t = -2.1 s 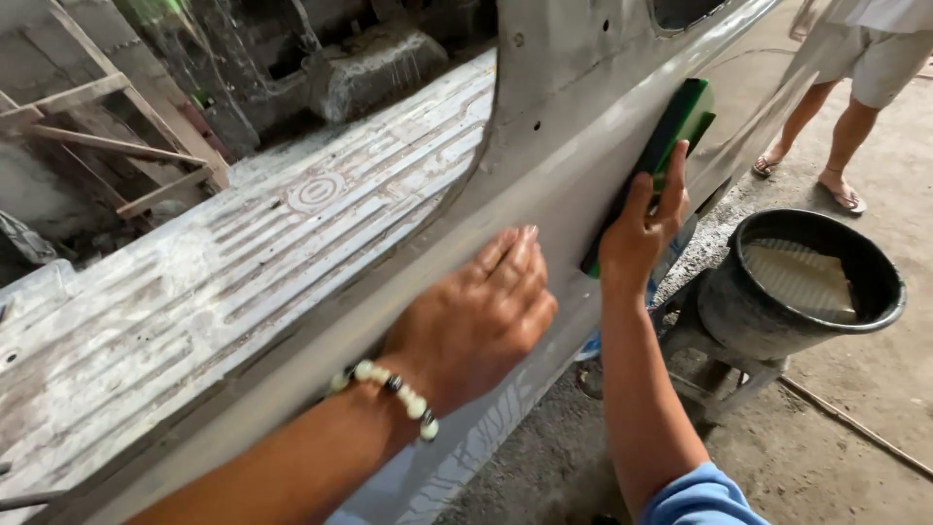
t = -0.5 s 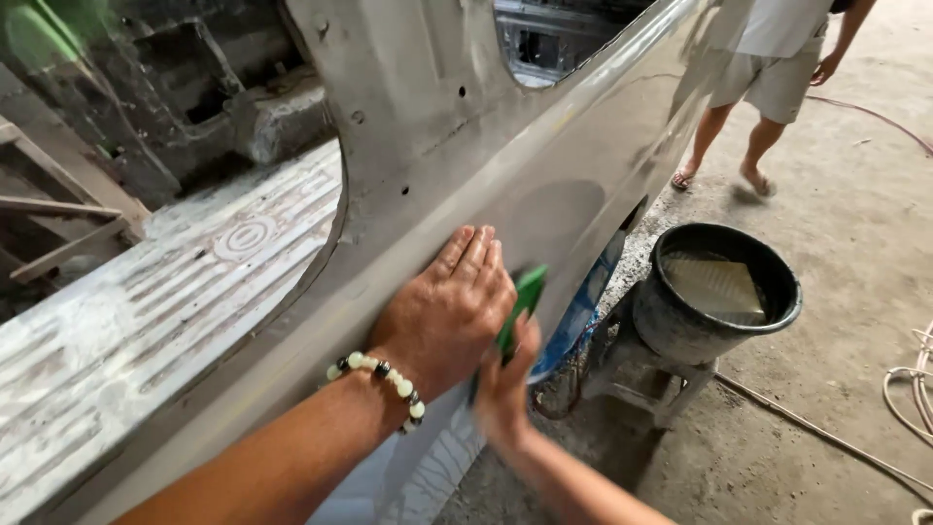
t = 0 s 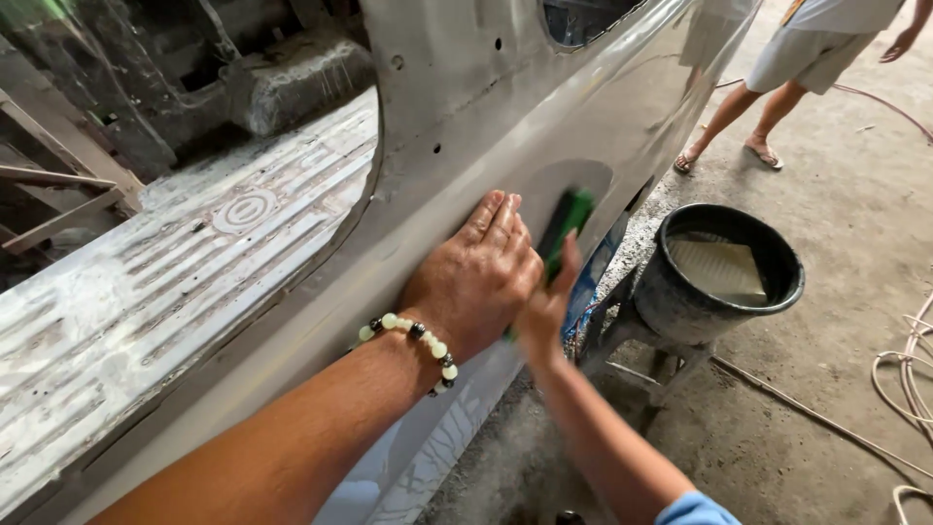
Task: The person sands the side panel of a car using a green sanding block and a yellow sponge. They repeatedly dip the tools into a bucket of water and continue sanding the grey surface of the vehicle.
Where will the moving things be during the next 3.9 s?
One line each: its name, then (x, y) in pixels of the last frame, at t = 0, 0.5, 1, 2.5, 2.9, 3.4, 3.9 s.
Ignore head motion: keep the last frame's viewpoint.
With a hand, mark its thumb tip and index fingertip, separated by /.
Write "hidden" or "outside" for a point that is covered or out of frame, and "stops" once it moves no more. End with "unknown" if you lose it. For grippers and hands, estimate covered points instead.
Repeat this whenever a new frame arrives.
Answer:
green sanding block: (553, 254) (600, 171) (627, 94) (590, 176) (597, 179) (561, 259) (575, 240)
left hand: (516, 280)/(517, 242) (512, 276)/(515, 244) (571, 197)/(568, 170) (584, 186)/(574, 166) (579, 190)/(570, 169) (587, 193)/(578, 173) (588, 197)/(581, 175)
right hand: (529, 265)/(565, 238) (590, 176)/(620, 148) (625, 92)/(651, 69) (583, 184)/(612, 151) (584, 194)/(618, 160) (545, 279)/(581, 226) (550, 260)/(587, 207)

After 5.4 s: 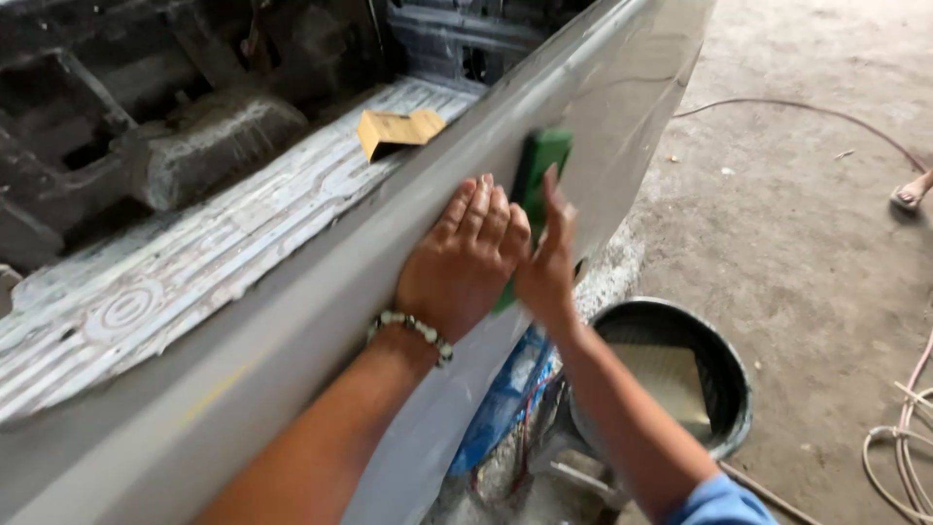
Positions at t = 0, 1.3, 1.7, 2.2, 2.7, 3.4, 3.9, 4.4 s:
green sanding block: (532, 211) (555, 211) (546, 190) (544, 201) (545, 203) (518, 219) (524, 202) (540, 178)
left hand: (509, 243)/(512, 203) (502, 255)/(509, 213) (500, 241)/(504, 205) (496, 254)/(498, 217) (496, 251)/(496, 216) (494, 255)/(493, 224) (492, 251)/(489, 222) (497, 255)/(492, 235)
right hand: (520, 229)/(554, 171) (544, 216)/(588, 167) (540, 173)/(573, 147) (547, 166)/(578, 153) (562, 159)/(583, 139) (501, 210)/(546, 163) (513, 195)/(537, 159) (528, 163)/(560, 124)

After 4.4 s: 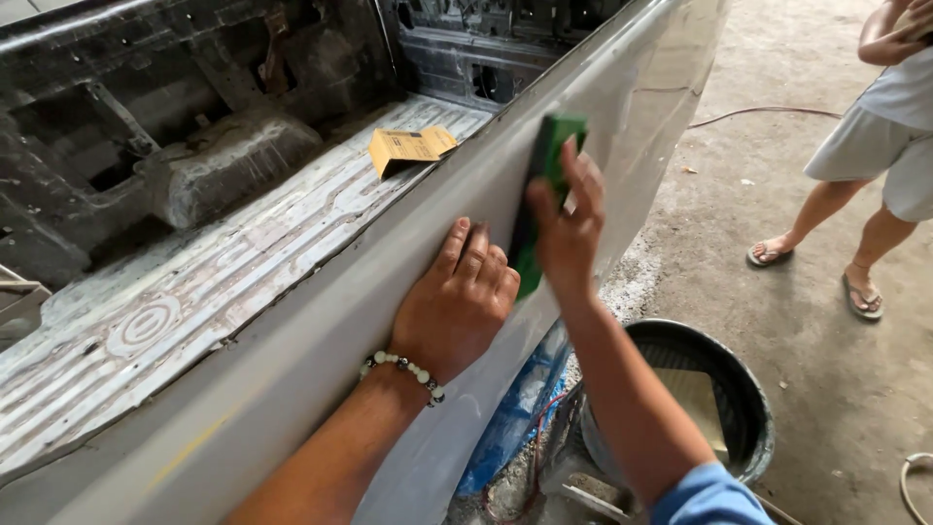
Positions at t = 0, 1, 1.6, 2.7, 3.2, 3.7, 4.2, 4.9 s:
green sanding block: (544, 204) (534, 217) (590, 156) (560, 277) (556, 255) (548, 277) (556, 267) (567, 253)
left hand: (498, 289)/(493, 267) (527, 249)/(523, 219) (535, 239)/(529, 217) (535, 281)/(530, 263) (533, 293)/(528, 277) (536, 296)/(532, 279) (537, 293)/(533, 277) (564, 230)/(561, 208)
right hand: (531, 189)/(564, 148) (523, 221)/(541, 179) (592, 130)/(620, 103) (549, 272)/(576, 239) (555, 256)/(588, 223) (542, 280)/(572, 244) (548, 271)/(573, 237) (559, 248)/(586, 212)

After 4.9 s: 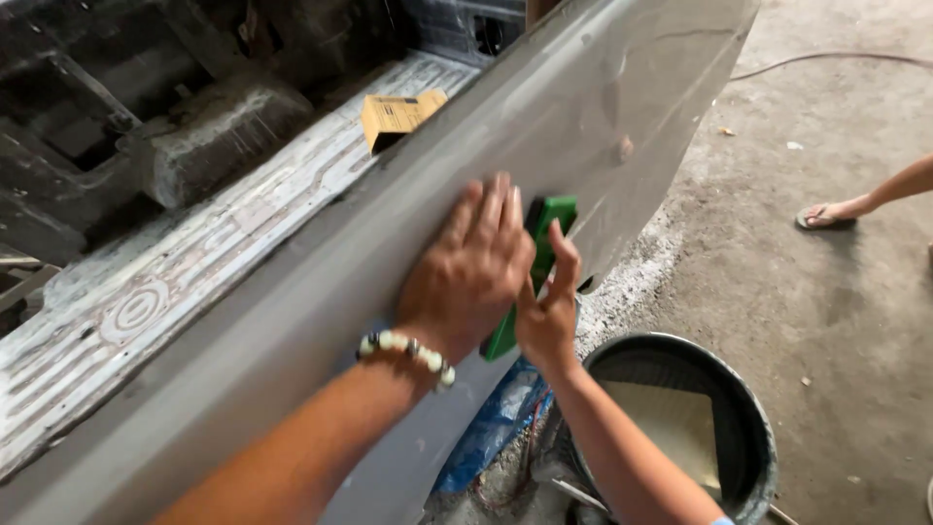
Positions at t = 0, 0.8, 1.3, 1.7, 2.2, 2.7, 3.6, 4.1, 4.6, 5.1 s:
green sanding block: (534, 274) (561, 174) (549, 165) (538, 180) (564, 155) (577, 163) (528, 284) (536, 275) (511, 316) (606, 430)
yellow sponge: hidden hidden (516, 185) (529, 175) (530, 187) (522, 174) hidden hidden hidden (530, 350)
left hand: (514, 261)/(512, 231) (559, 110)/(590, 75) (513, 170)/(547, 76) (525, 162)/(552, 60) (527, 179)/(545, 133) (524, 189)/(529, 159) (531, 241)/(534, 217) (527, 248)/(530, 228) (524, 259)/(528, 236) (531, 353)/(536, 336)
right hand: (524, 267)/(558, 224) (550, 163)/(587, 112) (536, 156)/(573, 97) (532, 168)/(562, 107) (561, 147)/(593, 94) (584, 140)/(614, 105) (524, 271)/(559, 233) (542, 256)/(571, 232) (526, 284)/(553, 258) (614, 385)/(596, 373)

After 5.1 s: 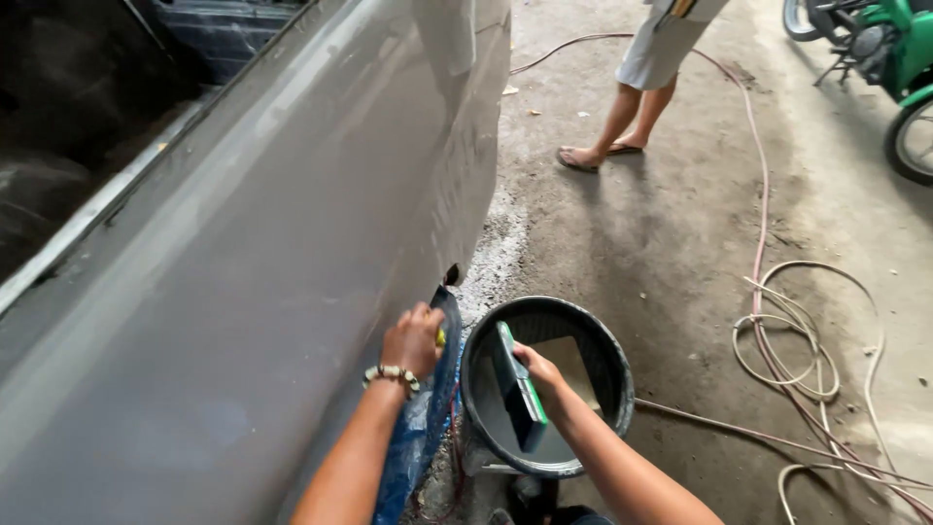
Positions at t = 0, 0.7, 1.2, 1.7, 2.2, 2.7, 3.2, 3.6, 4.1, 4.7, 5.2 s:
green sanding block: (519, 384) (563, 396) (588, 384) (533, 353) (536, 351) (562, 375) (523, 352) (498, 367) (533, 362) (376, 310) (410, 247)
yellow sponge: (439, 337) (528, 381) (534, 369) (567, 331) (576, 342) (557, 334) (391, 280) (366, 156) (400, 257) (247, 270) (345, 239)
left hand: (440, 339)/(440, 323) (539, 382)/(520, 377) (538, 358)/(525, 360) (584, 324)/(562, 326) (575, 330)/(572, 333) (569, 327)/(556, 327) (415, 279)/(395, 259) (376, 173)/(376, 119) (433, 262)/(425, 236) (293, 319)/(261, 241) (346, 246)/(335, 199)
right hand: (515, 344)/(499, 339) (547, 365)/(548, 379) (556, 358)/(558, 369) (546, 348)/(542, 356) (543, 350)/(532, 366) (546, 344)/(535, 361) (502, 323)/(483, 325) (474, 337)/(450, 332) (517, 329)/(496, 326) (369, 319)/(384, 263) (392, 243)/(415, 190)

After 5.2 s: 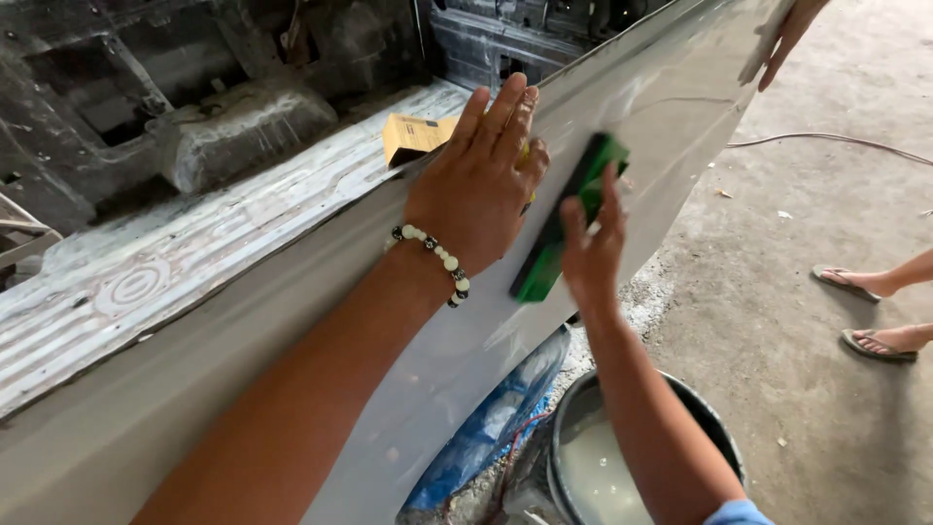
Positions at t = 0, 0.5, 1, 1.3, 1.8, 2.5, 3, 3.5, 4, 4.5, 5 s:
green sanding block: (570, 216) (583, 180) (623, 124) (609, 133) (647, 125) (627, 190) (591, 231) (575, 264) (579, 268) (493, 360) (506, 345)
yellow sponge: (525, 172) (553, 135) (600, 123) (594, 129) (590, 135) (595, 123) (601, 116) (610, 109) (576, 223) (555, 243) (468, 319)
left hand: (523, 178)/(532, 132) (554, 160)/(567, 107) (590, 129)/(621, 54) (587, 125)/(617, 64) (583, 140)/(615, 71) (588, 135)/(610, 86) (593, 121)/(613, 79) (602, 118)/(617, 84) (581, 258)/(586, 239) (560, 291)/(557, 277) (474, 365)/(482, 341)
right hand: (555, 206)/(600, 163) (576, 172)/(615, 123) (622, 111)/(663, 68) (607, 127)/(645, 79) (643, 110)/(677, 82) (629, 169)/(652, 153) (601, 214)/(629, 193) (584, 245)/(609, 233) (581, 259)/(597, 250) (521, 325)/(547, 308) (508, 327)/(534, 315)

